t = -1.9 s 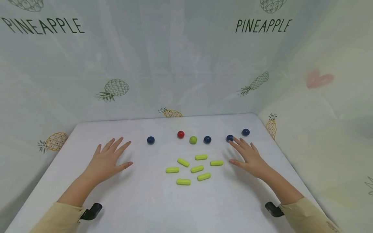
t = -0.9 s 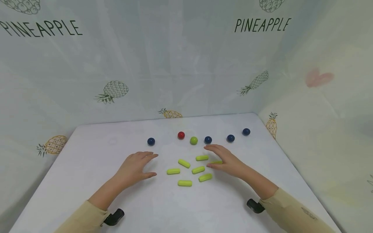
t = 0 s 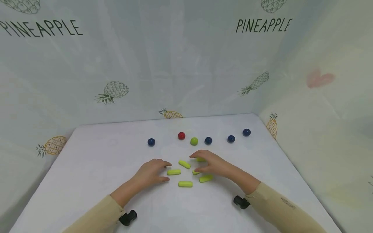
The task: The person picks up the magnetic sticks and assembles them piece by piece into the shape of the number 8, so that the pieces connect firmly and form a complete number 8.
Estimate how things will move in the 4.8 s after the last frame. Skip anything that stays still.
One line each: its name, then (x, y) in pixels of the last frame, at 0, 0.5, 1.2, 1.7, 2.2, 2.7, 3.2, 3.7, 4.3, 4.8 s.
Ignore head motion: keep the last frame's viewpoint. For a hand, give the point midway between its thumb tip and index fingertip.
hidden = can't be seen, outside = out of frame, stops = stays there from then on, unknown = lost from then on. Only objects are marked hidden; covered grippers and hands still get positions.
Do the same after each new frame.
yellow-green magnetic stick: (174, 172) (174, 172) (173, 170) (172, 162) (172, 153) (173, 149) stops
left hand: (169, 176) (172, 177) (171, 174) (170, 166) (171, 156) (171, 152) stops
right hand: (193, 167) (189, 171) (189, 164) (190, 154) (187, 149) (185, 147) (187, 145) (190, 141) (193, 142) (194, 142)

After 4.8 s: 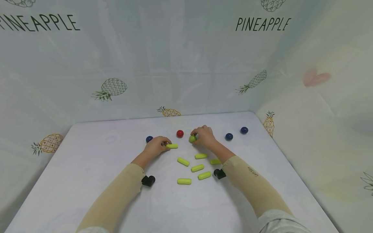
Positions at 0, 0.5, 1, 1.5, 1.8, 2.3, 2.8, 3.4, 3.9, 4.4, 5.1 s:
green magnetic ball: (192, 138) (190, 140) (186, 142) (183, 145) stops
dark blue magnetic ball: (149, 139) (149, 139) (149, 139) (149, 139) (149, 139) (149, 139) (149, 140) (150, 141) (149, 140) (149, 140) (156, 143)
left hand: (170, 149) (170, 149) (171, 148) (170, 148) (170, 148) (171, 148) (164, 147) (152, 145) (148, 142) (150, 142) (156, 145)
right hand: (192, 140) (190, 141) (185, 144) (182, 146) stops

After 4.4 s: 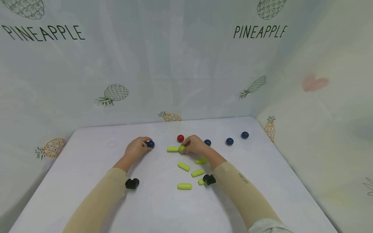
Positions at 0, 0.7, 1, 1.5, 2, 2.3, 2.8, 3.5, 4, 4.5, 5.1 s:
dark blue magnetic ball: (150, 144) (157, 147) (160, 148) (162, 150) stops
yellow-green magnetic stick: (184, 166) (184, 166) (184, 166) (184, 166) (184, 166) (184, 166) (184, 166) (184, 166) (183, 166) (180, 161) (176, 161)
left hand: (151, 146) (157, 149) (160, 150) (162, 153) stops
right hand: (182, 151) (182, 151) (182, 151) (182, 150) (181, 150) (181, 149) (183, 150) (181, 166) (180, 168) (178, 164) (173, 163)

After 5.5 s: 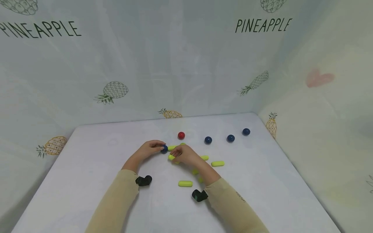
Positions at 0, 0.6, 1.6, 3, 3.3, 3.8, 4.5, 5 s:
yellow-green magnetic stick: (174, 159) (170, 159) (165, 158) stops
right hand: (171, 160) (169, 157) (164, 157) (174, 144) (178, 140) (182, 137) stops

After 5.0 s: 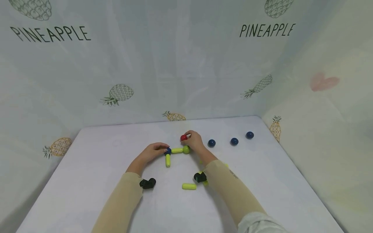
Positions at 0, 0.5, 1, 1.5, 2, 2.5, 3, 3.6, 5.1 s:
red magnetic ball: (184, 138) (183, 139) (181, 144) (179, 152) (175, 160) (174, 166) (171, 170) stops
right hand: (184, 140) (183, 141) (181, 146) (178, 154) (175, 163) (172, 169) (170, 174) (171, 175) (187, 191)

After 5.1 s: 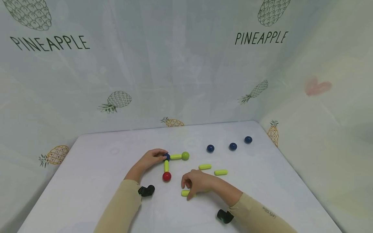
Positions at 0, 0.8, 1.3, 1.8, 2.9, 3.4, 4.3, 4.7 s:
yellow-green magnetic stick: (188, 193) (188, 192) (186, 188) (182, 181) (177, 174) stops
right hand: (186, 197) (187, 197) (186, 192) (182, 185) (176, 178) (176, 177) (176, 176) (185, 163)

